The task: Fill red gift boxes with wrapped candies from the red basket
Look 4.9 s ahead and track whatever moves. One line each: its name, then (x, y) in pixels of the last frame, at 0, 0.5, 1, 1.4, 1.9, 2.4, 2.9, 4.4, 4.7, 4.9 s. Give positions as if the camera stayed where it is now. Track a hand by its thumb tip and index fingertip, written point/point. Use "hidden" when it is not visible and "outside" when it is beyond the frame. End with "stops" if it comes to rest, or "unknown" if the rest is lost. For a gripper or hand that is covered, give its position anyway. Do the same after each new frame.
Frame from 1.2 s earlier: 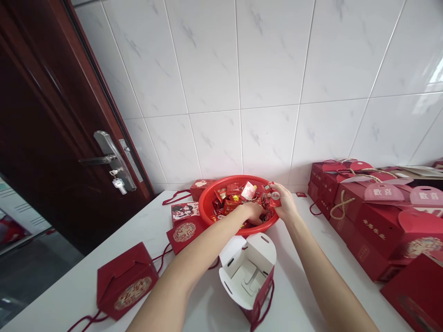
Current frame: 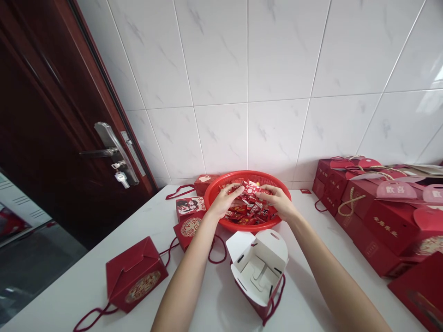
handful of red and white wrapped candies: (263, 196) (263, 197) (268, 198) (271, 199) (271, 199) (270, 199) (271, 200) (257, 233) (266, 279) (266, 279)
left hand: (246, 188)/(243, 186) (242, 184)/(238, 185) (233, 180)/(233, 182) (240, 188)/(240, 187) (244, 192)/(244, 186) (245, 194)/(240, 179) (244, 189)/(238, 186) (244, 184)/(240, 190) (251, 191)/(246, 194) (252, 200)/(250, 198)
right hand: (255, 192)/(258, 193) (259, 191)/(265, 193) (258, 189)/(261, 192) (263, 185)/(264, 190) (266, 193)/(263, 187) (263, 193)/(262, 188) (262, 191)/(265, 190) (259, 231)/(255, 225) (253, 252)/(238, 250) (259, 260)/(240, 251)

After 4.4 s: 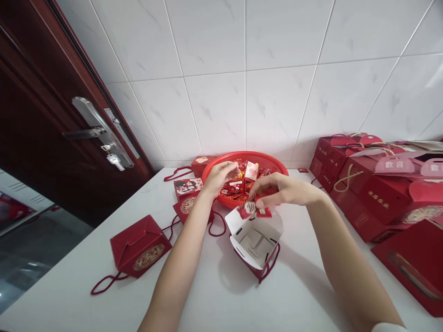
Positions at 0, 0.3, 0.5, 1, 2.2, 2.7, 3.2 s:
small red gift box with gold emblem: (255, 243) (255, 243) (255, 243) (255, 243) (270, 257) (273, 254) (279, 253)
handful of red and white wrapped candies: (254, 209) (262, 248) (262, 248) (262, 248) hidden hidden hidden
left hand: (241, 163)/(237, 169) (248, 169)/(243, 173) (249, 177)/(247, 176) (238, 235)/(240, 228) (269, 251)/(259, 239) (272, 249)/(260, 232) (280, 245)/(271, 229)
right hand: (256, 207)/(252, 202) (250, 226)/(235, 224) (256, 232)/(237, 225) (283, 248)/(271, 224) (283, 230)/(280, 230) (281, 226)/(281, 230) (280, 245)/(280, 229)

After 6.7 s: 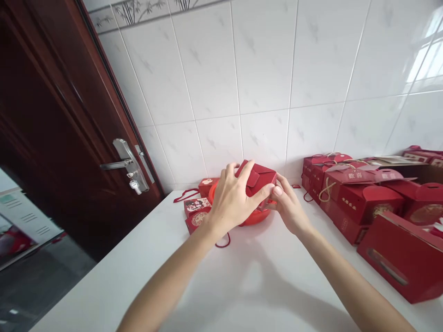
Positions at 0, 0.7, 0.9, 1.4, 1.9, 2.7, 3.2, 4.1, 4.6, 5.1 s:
small red gift box with gold emblem: (255, 183) (254, 205) (254, 206) (263, 204) (260, 199) (266, 190) (266, 207) (259, 257) (263, 248) (264, 251)
left hand: (270, 186)/(254, 162) (249, 201)/(250, 181) (248, 202)/(250, 184) (255, 202)/(255, 182) (265, 217)/(249, 177) (264, 209)/(249, 177) (259, 218)/(257, 187) (270, 226)/(272, 215) (254, 219)/(267, 217) (254, 222)/(263, 232)
right hand: (272, 186)/(267, 170) (263, 205)/(258, 179) (264, 205)/(257, 182) (273, 194)/(259, 181) (272, 189)/(262, 177) (286, 178)/(279, 183) (277, 214)/(277, 218) (289, 253)/(283, 261) (287, 257)/(286, 277) unknown

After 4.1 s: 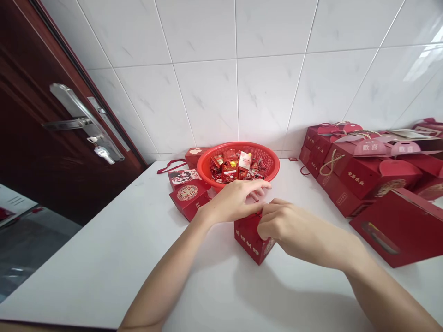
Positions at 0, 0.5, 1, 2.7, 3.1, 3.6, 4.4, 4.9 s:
small red gift box with gold emblem: (254, 234) (257, 225) (257, 225) (259, 217) (256, 218) stops
left hand: (270, 204)/(273, 191) (250, 195)/(265, 193) (249, 198)/(258, 208) (246, 230)/(250, 195) (239, 224)/(238, 205) (238, 221)/(234, 211) (232, 193)/(235, 178) (238, 189)/(246, 176)
right hand: (291, 233)/(286, 245) (289, 239)/(287, 260) unknown

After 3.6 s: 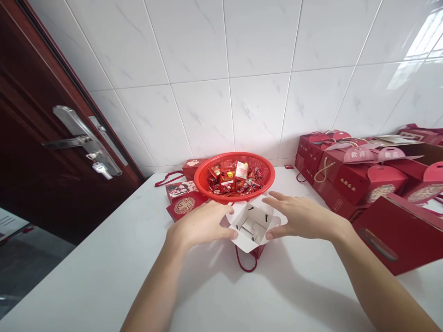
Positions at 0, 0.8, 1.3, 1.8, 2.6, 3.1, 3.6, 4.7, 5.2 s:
red snack packet with gold lettering: hidden hidden hidden (245, 169) (252, 165) (252, 167) (254, 168) (256, 164) (256, 163)
left hand: (235, 233)/(232, 222) (230, 203)/(233, 188) (236, 199)/(243, 185) (245, 182)/(242, 165) (237, 172)/(235, 161) (244, 167)/(242, 169) (247, 175)/(243, 164) (229, 175)/(238, 177) (251, 194)/(251, 184)
right hand: (265, 235)/(259, 208) (250, 163)/(251, 166) (250, 167)/(251, 170) (245, 170)/(250, 171) (253, 161)/(254, 162) (251, 165)/(251, 161) (247, 167)/(247, 172) (255, 164)/(260, 152) (255, 164)/(259, 153)

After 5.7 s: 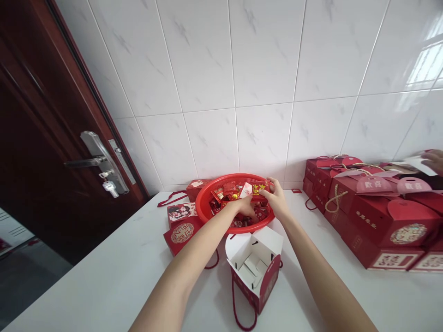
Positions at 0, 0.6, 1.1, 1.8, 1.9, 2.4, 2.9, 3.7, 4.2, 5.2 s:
small red gift box with gold emblem: (255, 269) (255, 269) (255, 269) (255, 269) (255, 269) (255, 269) (255, 269) (256, 271) (253, 275) (257, 285)
red snack packet with gold lettering: (261, 188) (261, 189) (257, 190) (259, 187) (264, 186) (264, 185) (264, 185) (260, 220) (254, 228) (253, 288)
white and red wrapped candy: hidden hidden (241, 186) (251, 191) (255, 184) (254, 185) (253, 186) (257, 232) (245, 277) hidden
left hand: (257, 221)/(260, 207) (240, 196)/(242, 194) (242, 190)/(239, 180) (242, 195)/(249, 196) (235, 191)/(244, 190) (243, 210)/(252, 202) unknown
right hand: (260, 189)/(264, 179) (260, 190)/(262, 184) (256, 192)/(257, 185) (254, 189)/(258, 183) (259, 185)/(262, 181) (259, 185)/(262, 182) (258, 186)/(261, 182) (254, 218)/(256, 215) (250, 221)/(262, 225) (275, 269)/(274, 251)

